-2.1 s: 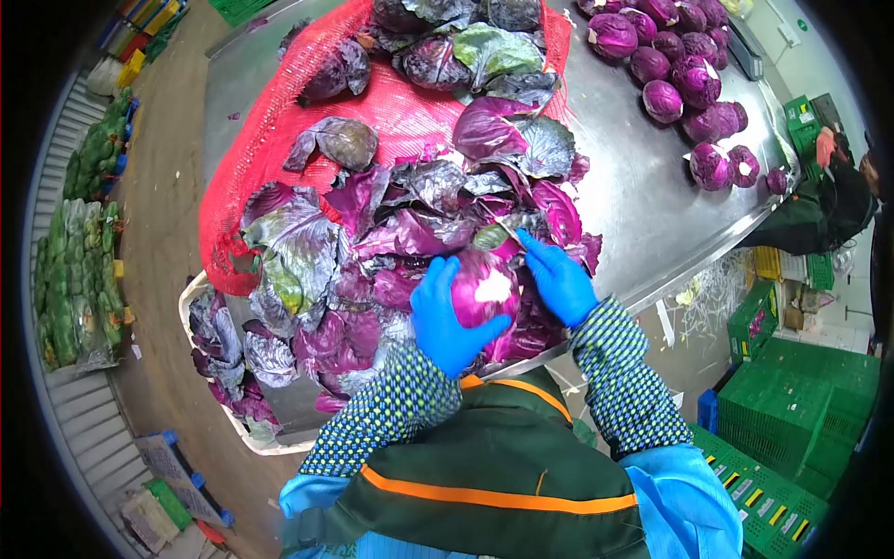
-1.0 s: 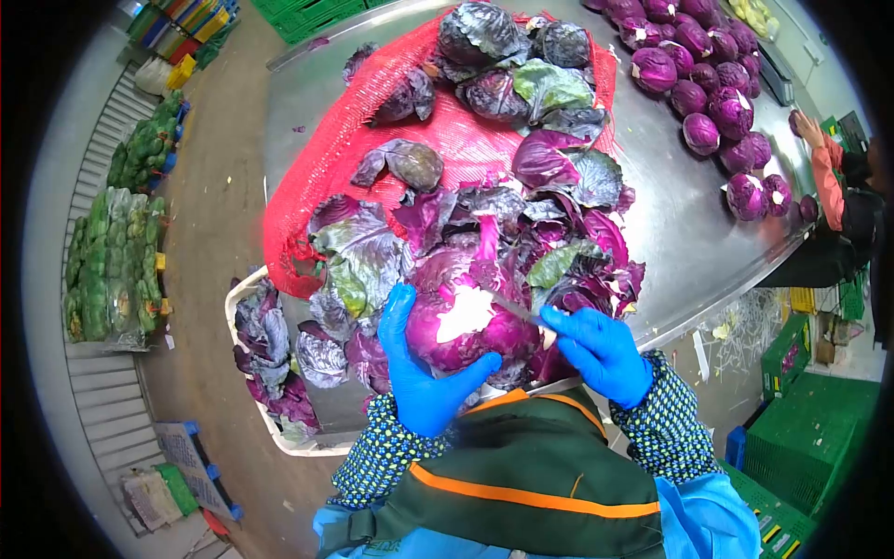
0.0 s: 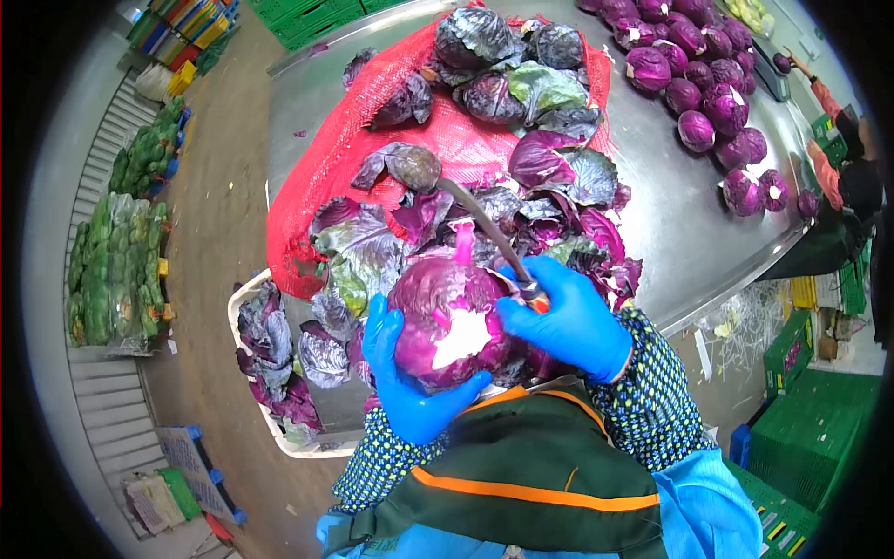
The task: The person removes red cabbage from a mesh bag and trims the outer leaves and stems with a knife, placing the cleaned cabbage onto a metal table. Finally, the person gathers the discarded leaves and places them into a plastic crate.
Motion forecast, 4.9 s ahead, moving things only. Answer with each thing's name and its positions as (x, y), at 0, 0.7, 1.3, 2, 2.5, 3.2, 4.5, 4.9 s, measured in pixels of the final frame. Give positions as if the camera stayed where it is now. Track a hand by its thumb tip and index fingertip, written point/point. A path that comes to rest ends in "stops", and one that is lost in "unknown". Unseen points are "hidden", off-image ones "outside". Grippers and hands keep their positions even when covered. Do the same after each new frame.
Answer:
curved knife with red handle: (508, 256) (586, 223) (601, 273) (469, 329) (493, 280) (488, 281) (513, 237) (546, 234)
purple cabbage head: (447, 319) (417, 315) (464, 329) (451, 345) (453, 347) (409, 311) (420, 337) (396, 336)
left hand: (474, 374)/(389, 307) (436, 349)/(436, 304) (466, 365)/(435, 308) (469, 374)/(424, 315) (474, 384)/(429, 327) (457, 355)/(364, 302) (460, 388)/(371, 340) (459, 366)/(463, 323)
right hand: (495, 314)/(505, 268) (549, 259)/(555, 222) (592, 302)/(594, 270) (504, 353)/(480, 327) (484, 313)/(495, 265) (499, 336)/(497, 270) (506, 296)/(501, 274) (533, 269)/(540, 228)

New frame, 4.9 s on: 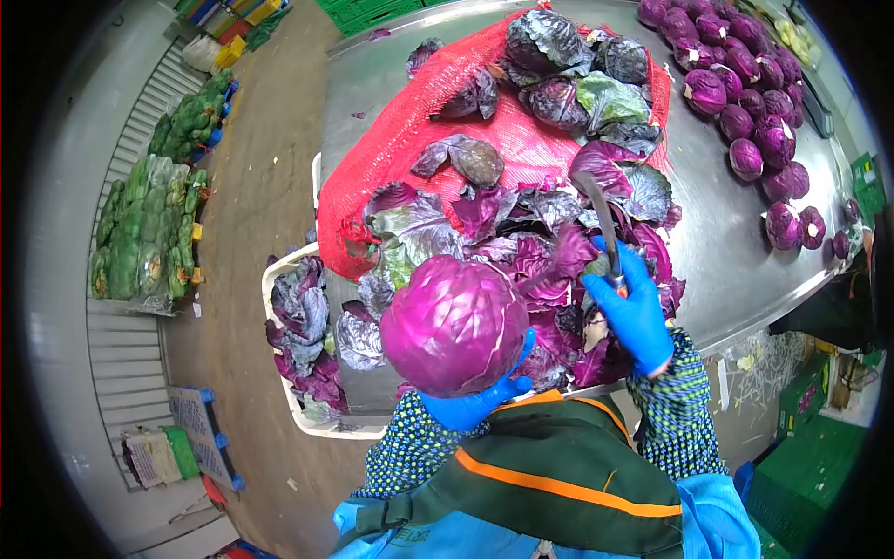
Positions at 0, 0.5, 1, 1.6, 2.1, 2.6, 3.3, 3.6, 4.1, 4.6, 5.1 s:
curved knife with red handle: (609, 243) (577, 308) (571, 321) (649, 283) (581, 298) (548, 337) (576, 299) (586, 291) (584, 292) (635, 280) (554, 344)
purple cabbage head: (455, 326) (515, 338) (507, 342) (462, 315) (527, 346) (530, 343) (493, 332) (502, 332) (489, 330) (459, 322) (469, 319)
left hand: (515, 362)/(522, 320) (523, 374)/(506, 310) (527, 376)/(473, 316) (467, 351)/(475, 309) (529, 380)/(498, 315) (549, 371)/(505, 316) (536, 386)/(485, 352) (545, 388)/(491, 345) (530, 388)/(436, 324) (446, 336)/(455, 294) (536, 381)/(521, 308)
right hand: (593, 276)/(603, 237) (570, 342)/(570, 320) (554, 356)/(562, 338) (627, 296)/(639, 269) (594, 335)/(593, 297) (568, 367)/(560, 338) (557, 347)/(547, 292) (571, 353)/(552, 292) (554, 341)/(545, 305) (599, 320)/(605, 295) (515, 397)/(524, 276)

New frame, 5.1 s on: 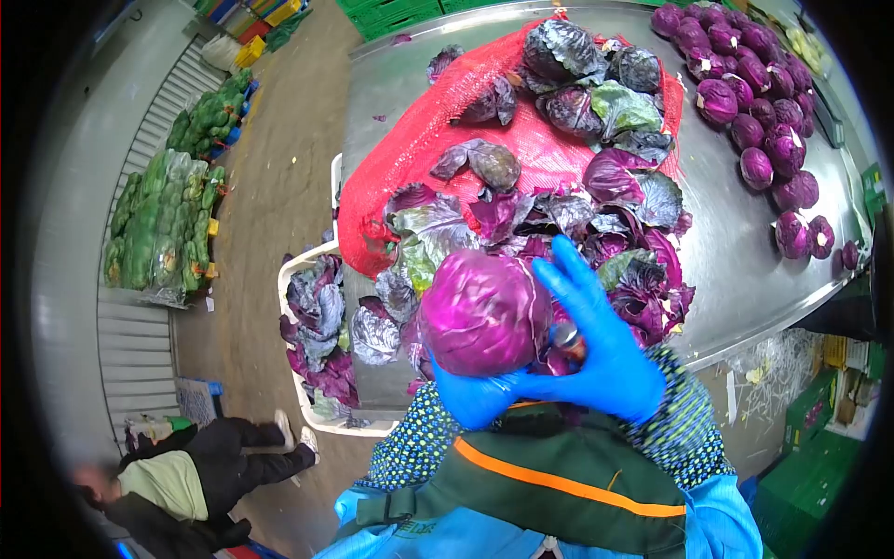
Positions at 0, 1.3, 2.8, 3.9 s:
curved knife with red handle: (564, 333) (709, 365) hidden (361, 425)
purple cabbage head: (483, 313) (745, 305) hidden (807, 285)
pile of loose cabbage leaves: (524, 254) (523, 284) (349, 348) (322, 333)
left hand: (547, 372)/(534, 302) (654, 349)/(665, 320) (351, 376)/(349, 366) (351, 412)/(346, 404)
right hand: (526, 385)/(537, 267) (752, 336)/(741, 319) (348, 293)/(335, 289) (334, 398)/(297, 385)

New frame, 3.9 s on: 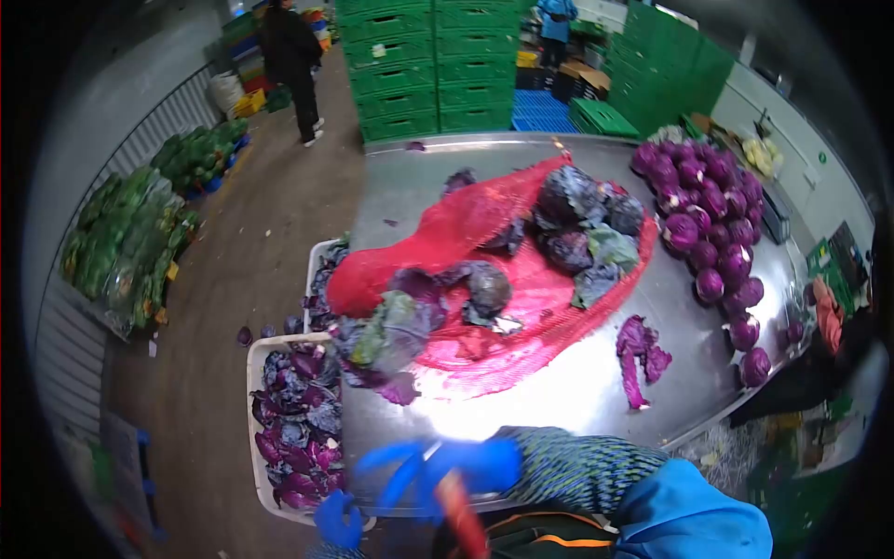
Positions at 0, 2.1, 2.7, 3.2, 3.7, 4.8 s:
curved knife with red handle: (458, 510) (524, 442) (589, 392) (598, 408) (610, 386) (586, 417)
purple cabbage head with dark outer leaves: hidden (516, 328) (561, 380) (556, 408) (570, 411) (552, 418)
left hand: (349, 507)/(345, 498) (460, 353)/(460, 338) (549, 438)/(538, 402) (550, 445)/(539, 398) (559, 437)/(542, 380) (502, 403)/(478, 373)
right hand: (426, 489)/(376, 479) (544, 453)/(539, 434) (574, 416)/(572, 399) (592, 415)/(580, 411) (603, 418)/(606, 399) (580, 437)/(581, 429)

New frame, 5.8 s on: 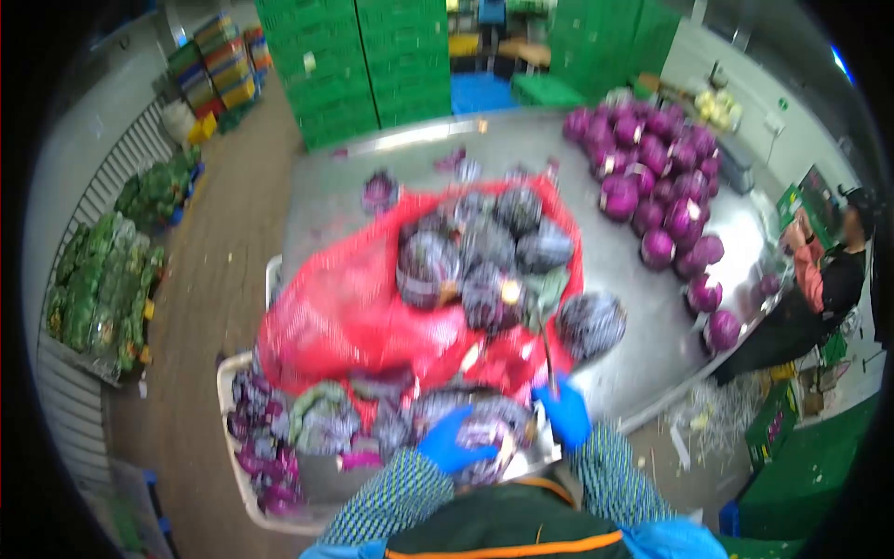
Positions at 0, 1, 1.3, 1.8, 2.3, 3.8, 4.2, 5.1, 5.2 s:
curved knife with red handle: (548, 363) (523, 399) (547, 379) (529, 380) (519, 409) (501, 385) (538, 382) (556, 413) (538, 410)
purple cabbage head with dark outer leaves: (482, 436) (473, 424) (505, 407) (500, 425) (489, 427) (476, 431) (496, 418) (507, 410) (515, 411)
left hand: (495, 449)/(474, 410) (494, 462)/(462, 408) (523, 434)/(499, 387) (500, 462)/(499, 416) (505, 450)/(472, 397) (492, 455)/(454, 407) (485, 433)/(472, 400) (515, 443)/(511, 392) (533, 430)/(511, 381)
right hand: (528, 389)/(526, 389) (502, 419)/(509, 394) (547, 408)/(548, 387) (527, 397)/(532, 380) (527, 431)/(524, 407) (500, 407)/(506, 388) (521, 393)/(529, 372) (554, 439)/(558, 413) (550, 446)/(553, 419)

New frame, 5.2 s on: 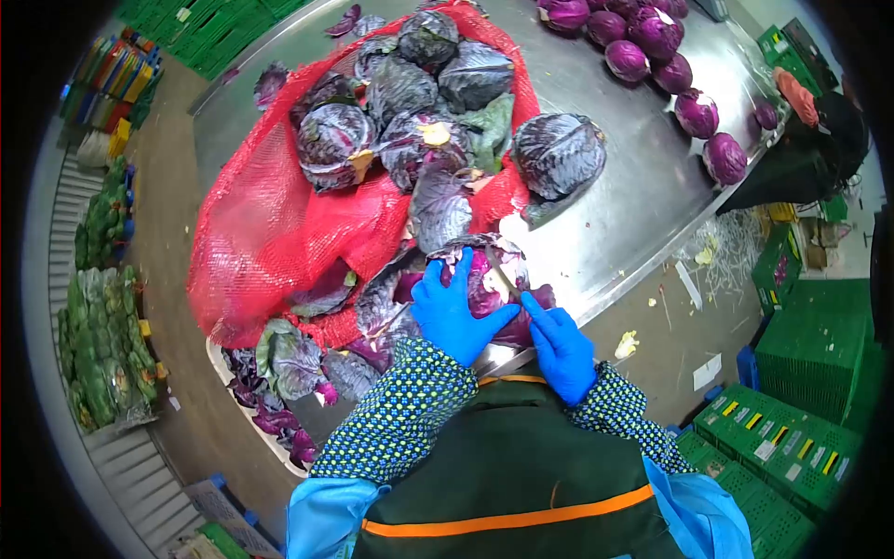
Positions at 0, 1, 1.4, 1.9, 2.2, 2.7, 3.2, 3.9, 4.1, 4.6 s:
curved knife with red handle: (508, 284) (508, 258) (556, 274) (513, 237) (497, 250) (482, 147) (487, 262) (466, 299) (484, 268) (486, 274)
purple cabbage head with dark outer leaves: (483, 288) (465, 305) (480, 300) (471, 301) (467, 314) (383, 358) (444, 310) (448, 319) (447, 326) (448, 335)
left hand: (510, 311)/(463, 252) (462, 351)/(430, 289) (426, 231)/(418, 225) (399, 213)/(392, 205) (474, 330)/(406, 295) (306, 375)/(344, 320) (459, 353)/(389, 300) (473, 330)/(406, 286) (473, 338)/(406, 295) (447, 368)/(401, 321)
right hand: (536, 330)/(530, 293) (484, 293)/(507, 243) (536, 311)/(536, 287) (503, 277)/(510, 254) (497, 288)/(493, 267) (475, 194)/(470, 164) (494, 300)/(491, 275) (489, 321)/(474, 286) (497, 301)/(499, 264) (459, 227)/(471, 239)

